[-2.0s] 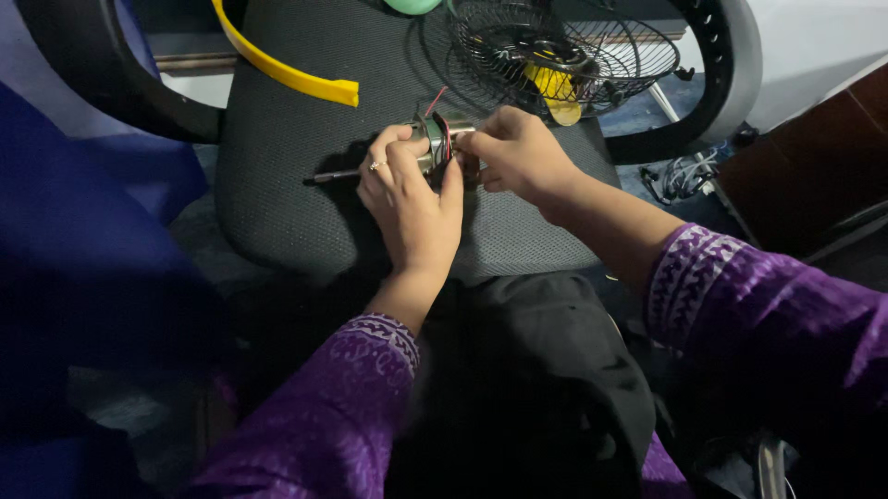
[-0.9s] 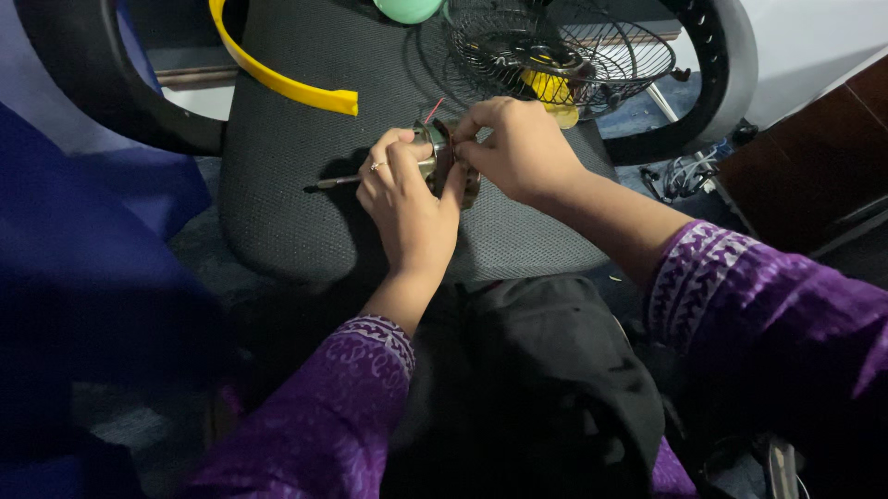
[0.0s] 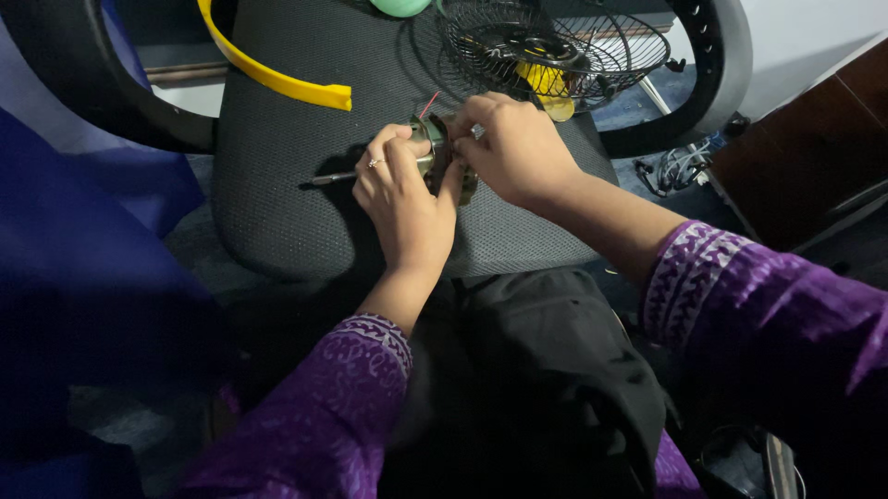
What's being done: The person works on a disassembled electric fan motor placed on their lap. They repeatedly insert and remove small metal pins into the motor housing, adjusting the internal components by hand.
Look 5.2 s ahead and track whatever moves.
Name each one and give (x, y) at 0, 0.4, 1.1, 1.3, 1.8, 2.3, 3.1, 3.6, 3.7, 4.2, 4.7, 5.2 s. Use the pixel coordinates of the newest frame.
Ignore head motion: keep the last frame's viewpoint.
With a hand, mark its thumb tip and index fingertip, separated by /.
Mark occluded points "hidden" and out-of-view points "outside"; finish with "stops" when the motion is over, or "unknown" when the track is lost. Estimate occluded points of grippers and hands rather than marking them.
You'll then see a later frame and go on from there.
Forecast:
small metal fastener: hidden hidden (545, 180) (545, 180) (542, 172) (474, 150) (471, 155) (474, 150) (473, 148) (472, 154) (467, 155) (463, 157)
right hand: (466, 142)/(462, 134) (459, 145)/(454, 125) (543, 148)/(553, 129) (559, 179)/(564, 159) (548, 178)/(550, 176) (479, 148)/(470, 146) (480, 156)/(484, 149) (481, 151)/(505, 145) (479, 153)/(498, 149) (475, 156)/(489, 143) (468, 165)/(464, 123) (472, 163)/(477, 152)

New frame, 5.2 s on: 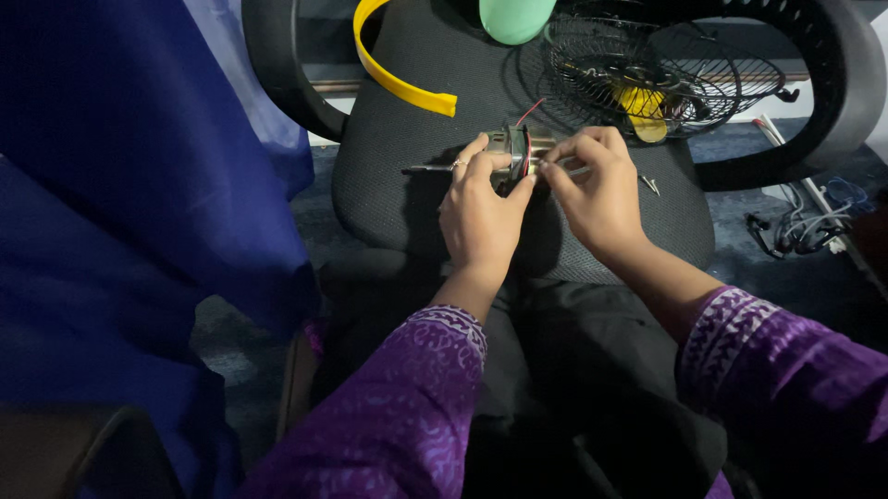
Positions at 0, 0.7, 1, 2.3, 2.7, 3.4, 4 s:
right hand: (549, 171)/(555, 161) (556, 164)/(558, 154) (554, 163)/(568, 151) (550, 161)/(551, 160) (547, 162)/(554, 162) (549, 166)/(552, 138) (547, 157)/(554, 139)

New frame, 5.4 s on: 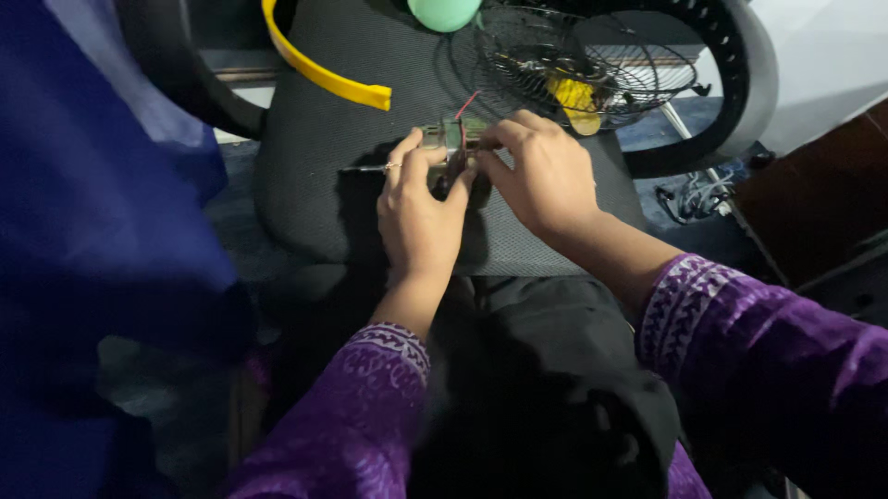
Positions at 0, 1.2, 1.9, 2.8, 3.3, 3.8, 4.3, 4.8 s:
right hand: (480, 156)/(486, 143) (485, 158)/(491, 146) (491, 151)/(494, 166) (491, 164)/(491, 162) stops

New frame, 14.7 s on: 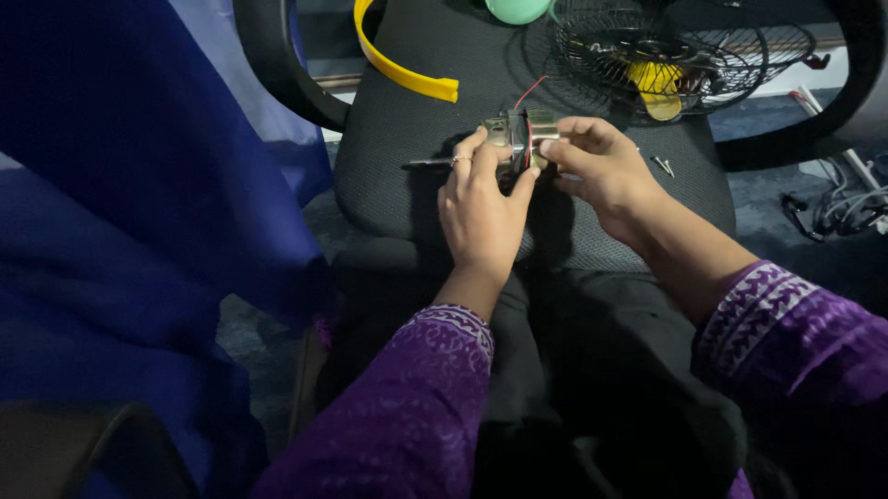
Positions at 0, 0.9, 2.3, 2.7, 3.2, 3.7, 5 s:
right hand: (554, 148)/(556, 131) (556, 150)/(553, 157) (549, 152)/(554, 149) (551, 155)/(561, 155) (552, 148)/(577, 144) (551, 150)/(563, 143) (547, 169)/(557, 162)

